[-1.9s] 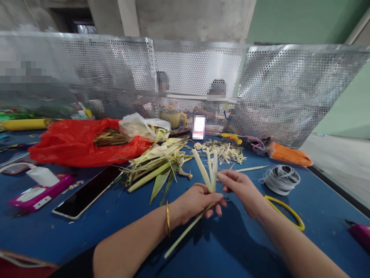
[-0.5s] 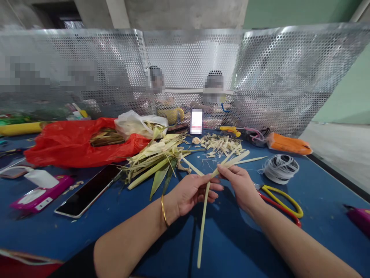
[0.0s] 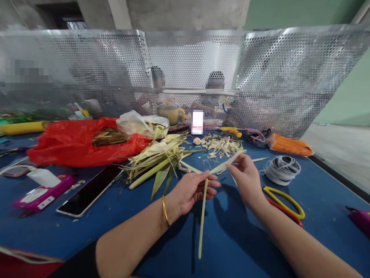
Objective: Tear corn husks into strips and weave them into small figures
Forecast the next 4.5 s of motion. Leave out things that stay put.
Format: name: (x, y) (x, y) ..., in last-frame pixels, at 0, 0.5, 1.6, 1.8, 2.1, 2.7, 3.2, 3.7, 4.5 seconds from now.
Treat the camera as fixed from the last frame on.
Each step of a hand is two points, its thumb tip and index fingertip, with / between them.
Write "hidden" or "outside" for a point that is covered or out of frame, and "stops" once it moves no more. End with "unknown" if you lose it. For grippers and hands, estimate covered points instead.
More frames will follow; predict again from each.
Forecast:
pale green split corn husk strip: (208, 177) (203, 175) (206, 173) (206, 176) (210, 182) (199, 174) (207, 181) (202, 174) (199, 172)
left hand: (210, 172)/(216, 179) (206, 169)/(210, 176) (209, 171)/(214, 173) (211, 174)/(215, 178) (214, 180)/(218, 189) (200, 167)/(207, 169) (214, 175)/(217, 180) (208, 170)/(210, 172) (202, 166)/(206, 166)
right hand: (226, 163)/(231, 157) (219, 169)/(219, 173) (226, 161)/(230, 158) (226, 164)/(227, 153) (218, 176)/(213, 180) (213, 191)/(210, 194) (218, 168)/(220, 175) (207, 182)/(212, 192) (213, 182)/(214, 180)

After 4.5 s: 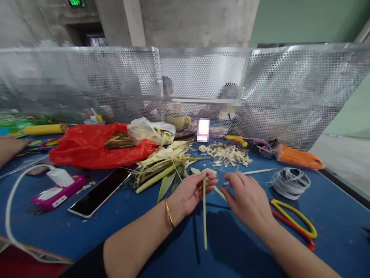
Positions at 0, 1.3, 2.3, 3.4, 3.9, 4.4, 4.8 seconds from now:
pale green split corn husk strip: (205, 180) (214, 183) (216, 186) (216, 190) (212, 185) (206, 182) (224, 202)
left hand: (208, 174)/(212, 174) (221, 183)/(220, 191) (220, 184)/(218, 193) (219, 180)/(219, 191) (214, 176)/(216, 182) (211, 174)/(214, 177) (240, 212)/(239, 219)
right hand: (219, 190)/(220, 189) (222, 187)/(216, 188) (224, 184)/(218, 184) (221, 189)/(218, 191) (223, 184)/(224, 190) (216, 205)/(219, 213) (220, 182)/(224, 197)

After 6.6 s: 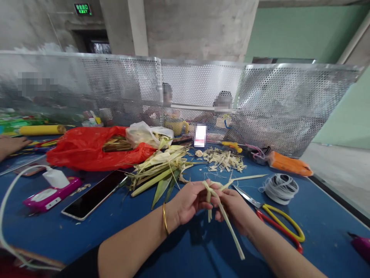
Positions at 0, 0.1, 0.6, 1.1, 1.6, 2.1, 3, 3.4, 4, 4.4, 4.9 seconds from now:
pale green split corn husk strip: (209, 192) (205, 186) (207, 189) (215, 200) (215, 195) (216, 192) (208, 188) (211, 192) stops
left hand: (210, 180)/(217, 187) (206, 177)/(212, 181) (210, 182)/(213, 191) (221, 199)/(220, 212) (217, 191)/(216, 200) (223, 196)/(222, 196) (208, 182)/(204, 181) (216, 188)/(210, 189) (217, 188)/(212, 187) (213, 186)/(208, 185) (217, 190)/(210, 189)
right hand: (210, 189)/(212, 196) (210, 189)/(213, 196) (215, 194)/(211, 198) (218, 186)/(221, 196) (220, 185)/(223, 195) (219, 185)/(222, 194) (215, 195)/(210, 193) (227, 178)/(221, 179) (221, 179)/(215, 187) (220, 185)/(217, 190) (219, 186)/(218, 193)

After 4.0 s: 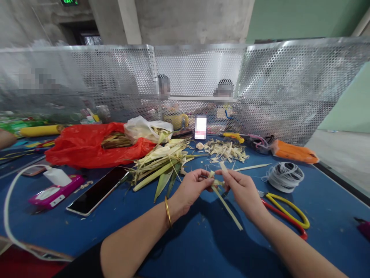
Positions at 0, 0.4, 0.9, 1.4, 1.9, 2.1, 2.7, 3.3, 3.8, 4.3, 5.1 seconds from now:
pale green split corn husk strip: (213, 183) (213, 181) (214, 183) (216, 188) (226, 204) (226, 205) (218, 197) (211, 187) (213, 184) (207, 181) (210, 186)
left hand: (219, 179)/(213, 179) (214, 178)/(210, 177) (219, 182)/(211, 181) (224, 188)/(223, 196) (231, 207)/(231, 214) (232, 206)/(231, 213) (226, 191)/(226, 203) (218, 185)/(216, 189) (217, 184)/(211, 190) (213, 175)/(213, 179) (216, 180)/(214, 181)
right hand: (223, 170)/(216, 178) (221, 176)/(219, 181) (220, 177)/(220, 184) (217, 179)/(217, 187) (222, 173)/(226, 182) (230, 166)/(231, 174) (221, 170)/(224, 178) (220, 181)/(216, 187) (226, 172)/(223, 173) (213, 192)/(206, 190) (211, 200)/(208, 199)

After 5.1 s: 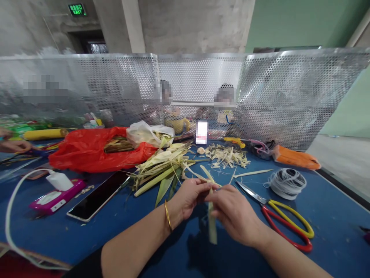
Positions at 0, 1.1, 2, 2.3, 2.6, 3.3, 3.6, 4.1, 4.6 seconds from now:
pale green split corn husk strip: (212, 192) (215, 192) (223, 211) (226, 216) (218, 197) (211, 182) (212, 185) (210, 185) (208, 183)
left hand: (218, 186)/(216, 187) (217, 180)/(215, 192) (230, 208)/(223, 219) (235, 214)/(234, 225) (224, 191)/(226, 203) (217, 183)/(219, 181) (218, 185)/(219, 182) (215, 182)/(215, 181) (215, 181)/(212, 184)
right hand: (213, 206)/(210, 205) (221, 180)/(220, 189) (214, 193)/(217, 198) (217, 187)/(222, 193) (222, 183)/(218, 190) (228, 187)/(218, 182) (215, 198)/(210, 197) (220, 191)/(212, 185) (218, 189)/(222, 199)

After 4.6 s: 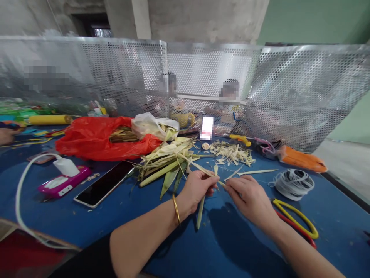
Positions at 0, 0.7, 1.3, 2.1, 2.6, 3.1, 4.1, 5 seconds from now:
pale green split corn husk strip: (214, 179) (224, 191) (224, 196) (216, 186) (217, 182) (217, 184) (222, 189) (224, 206)
left hand: (222, 177)/(218, 180) (232, 190)/(229, 197) (235, 202)/(230, 212) (223, 179)/(222, 179) (222, 177)/(221, 177) (222, 180)/(222, 180) (228, 182)/(228, 187) (231, 198)/(229, 211)
right hand: (225, 185)/(228, 196) (225, 180)/(229, 189) (221, 187)/(222, 191) (216, 193)/(224, 203) (227, 182)/(223, 183) (224, 184)/(225, 191) (226, 183)/(225, 185) (227, 182)/(228, 186)

